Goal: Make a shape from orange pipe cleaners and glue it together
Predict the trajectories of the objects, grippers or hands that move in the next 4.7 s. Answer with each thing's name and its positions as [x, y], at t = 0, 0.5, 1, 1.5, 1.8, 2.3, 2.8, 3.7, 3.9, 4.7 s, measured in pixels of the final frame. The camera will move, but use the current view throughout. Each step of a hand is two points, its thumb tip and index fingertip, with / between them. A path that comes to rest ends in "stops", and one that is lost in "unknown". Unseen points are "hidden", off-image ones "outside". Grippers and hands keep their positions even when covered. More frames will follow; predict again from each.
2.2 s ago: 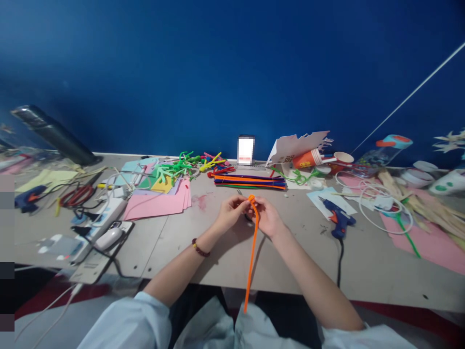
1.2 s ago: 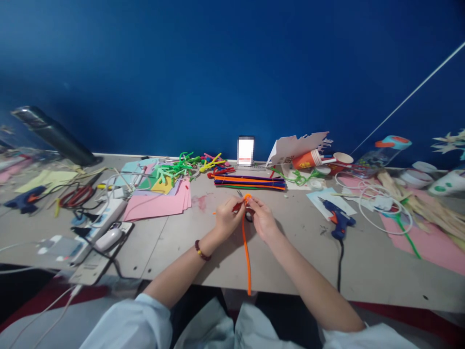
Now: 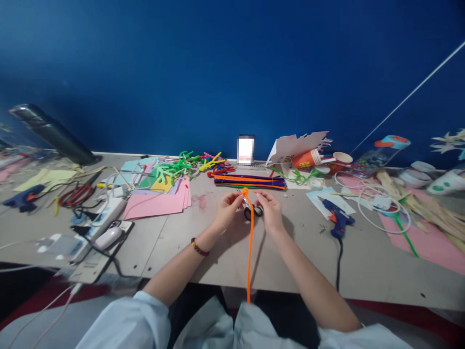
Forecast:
left hand: [246, 196]/[245, 198] [247, 200]/[247, 204] [245, 198]/[245, 199] [244, 199]/[246, 200] [245, 198]/[245, 200] [246, 199]/[246, 200] [246, 201]/[249, 202] [245, 202]/[247, 203] [243, 201]/[246, 201] [240, 207]/[246, 207]
right hand: [257, 195]/[255, 193] [250, 198]/[251, 196] [313, 217]/[312, 209] [335, 238]/[336, 228] [335, 235]/[340, 226] [246, 195]/[247, 194] [248, 197]/[249, 199] [252, 199]/[252, 200] stops

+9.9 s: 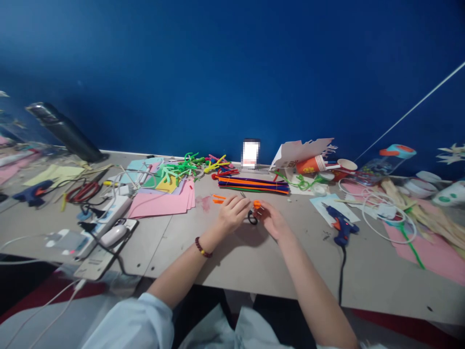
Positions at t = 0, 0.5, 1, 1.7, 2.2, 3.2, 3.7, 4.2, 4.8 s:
orange pipe cleaner bundle: [256, 206] [257, 205] [246, 203] [250, 204] [248, 200] [245, 202] [245, 203] [245, 201] [241, 204]
left hand: [246, 208]/[254, 206] [249, 208]/[253, 206] [246, 198]/[245, 202] [249, 201]/[248, 202] [249, 199]/[247, 204] [250, 200]/[246, 203] [248, 201]/[244, 203] [247, 199]/[245, 202] [244, 204]/[244, 202]
right hand: [259, 202]/[258, 201] [259, 201]/[258, 201] [257, 202]/[253, 199] [255, 204]/[250, 202] [250, 203]/[253, 203] [250, 203]/[251, 203] [251, 204]/[249, 203] [251, 206]/[247, 204] [244, 216]/[237, 205]

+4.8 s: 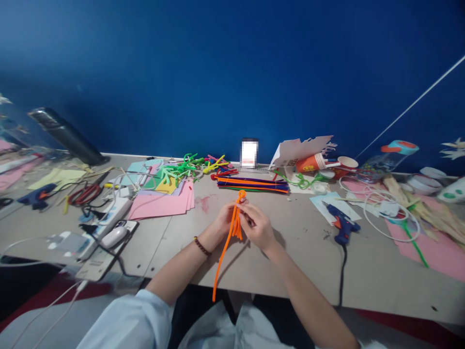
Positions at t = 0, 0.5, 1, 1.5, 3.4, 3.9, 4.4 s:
orange pipe cleaner bundle: [239, 204] [245, 207] stops
blue hot glue gun: [344, 222] [344, 222] [344, 222] [344, 222] [357, 227] [350, 228] [343, 229]
light blue paper sheet: [335, 207] [335, 207] [335, 207] [335, 207] [345, 207] [340, 206] [334, 205]
left hand: [243, 203]/[242, 202] [247, 203]/[249, 202] [250, 205]/[253, 202] [249, 204]/[250, 203] [246, 201]/[245, 203] stops
right hand: [243, 216]/[235, 205] [250, 207]/[250, 202] [252, 205]/[252, 199] [253, 204]/[252, 200] [347, 234]/[356, 245] unknown

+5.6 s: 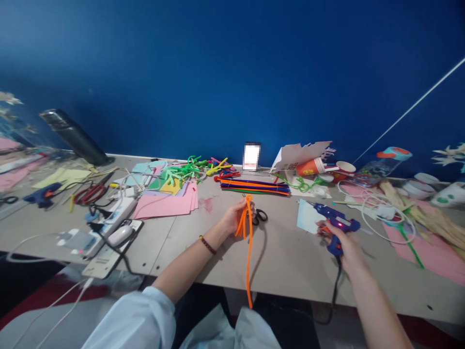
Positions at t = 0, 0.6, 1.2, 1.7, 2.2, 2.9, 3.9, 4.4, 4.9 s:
blue hot glue gun: [337, 221] [281, 212] [271, 236] [283, 230] [271, 229] [268, 228] [279, 217] stops
right hand: [324, 223]/[322, 222] [280, 212]/[272, 220] [271, 236]/[265, 231] [274, 231]/[272, 230] [265, 232]/[264, 227] [264, 231]/[264, 227] [274, 220]/[268, 227] stops

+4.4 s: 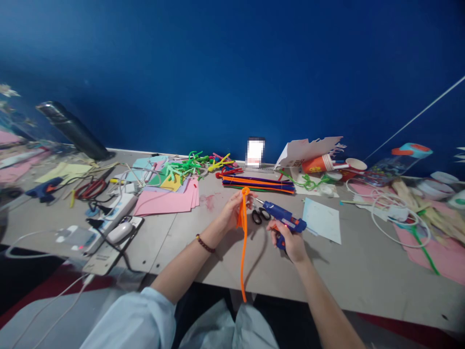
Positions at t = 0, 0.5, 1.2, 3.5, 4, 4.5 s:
orange pipe cleaner bundle: [244, 200] [244, 200] [244, 200] [249, 208] stops
blue hot glue gun: [283, 217] [283, 217] [284, 217] [277, 225] [278, 225] [273, 232]
left hand: [247, 195]/[251, 195] [248, 195]/[251, 196] [246, 195]/[251, 195] [254, 205]/[252, 213] [252, 203]/[250, 211] [254, 202]/[252, 209]
right hand: [275, 221]/[269, 228] [275, 221]/[269, 227] [276, 221]/[270, 228] [269, 227]/[264, 229] [271, 228]/[265, 229] [268, 235]/[266, 230]

